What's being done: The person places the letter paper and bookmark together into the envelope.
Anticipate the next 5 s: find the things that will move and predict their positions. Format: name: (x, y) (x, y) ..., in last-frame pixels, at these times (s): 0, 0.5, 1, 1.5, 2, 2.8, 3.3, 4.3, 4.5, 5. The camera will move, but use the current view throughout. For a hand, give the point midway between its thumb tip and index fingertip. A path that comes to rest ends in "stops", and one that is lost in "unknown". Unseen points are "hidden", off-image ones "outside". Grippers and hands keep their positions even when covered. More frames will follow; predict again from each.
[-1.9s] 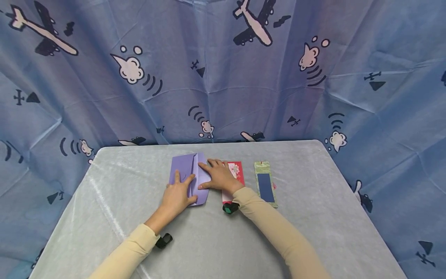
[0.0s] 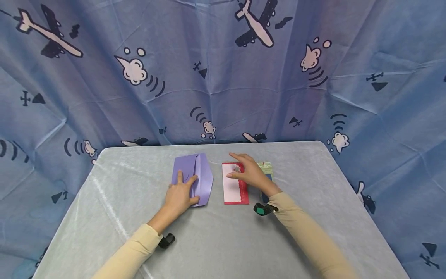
right hand: (236, 164) (241, 169) (242, 173) (243, 176) (244, 176) (244, 176) (244, 175) (246, 173) stops

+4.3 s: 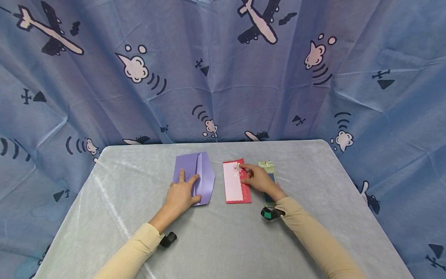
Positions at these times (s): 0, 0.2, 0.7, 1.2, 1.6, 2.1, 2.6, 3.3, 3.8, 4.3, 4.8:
red and white letter paper: (237, 181) (237, 181) (236, 180) (235, 177) (234, 176) (230, 173) (227, 172) (221, 172) (217, 172) (214, 172) (213, 172)
right hand: (248, 172) (248, 172) (247, 170) (247, 167) (246, 165) (243, 163) (240, 162) (233, 162) (229, 162) (226, 162) (225, 162)

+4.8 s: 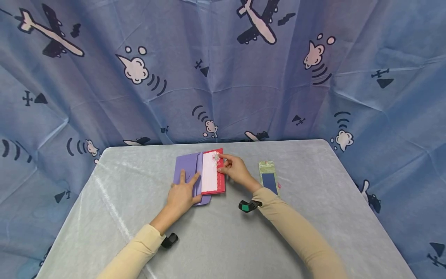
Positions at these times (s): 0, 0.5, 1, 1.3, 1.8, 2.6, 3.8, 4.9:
right hand: (225, 162) (224, 161) (222, 162) (221, 163) (220, 163) (217, 164) stops

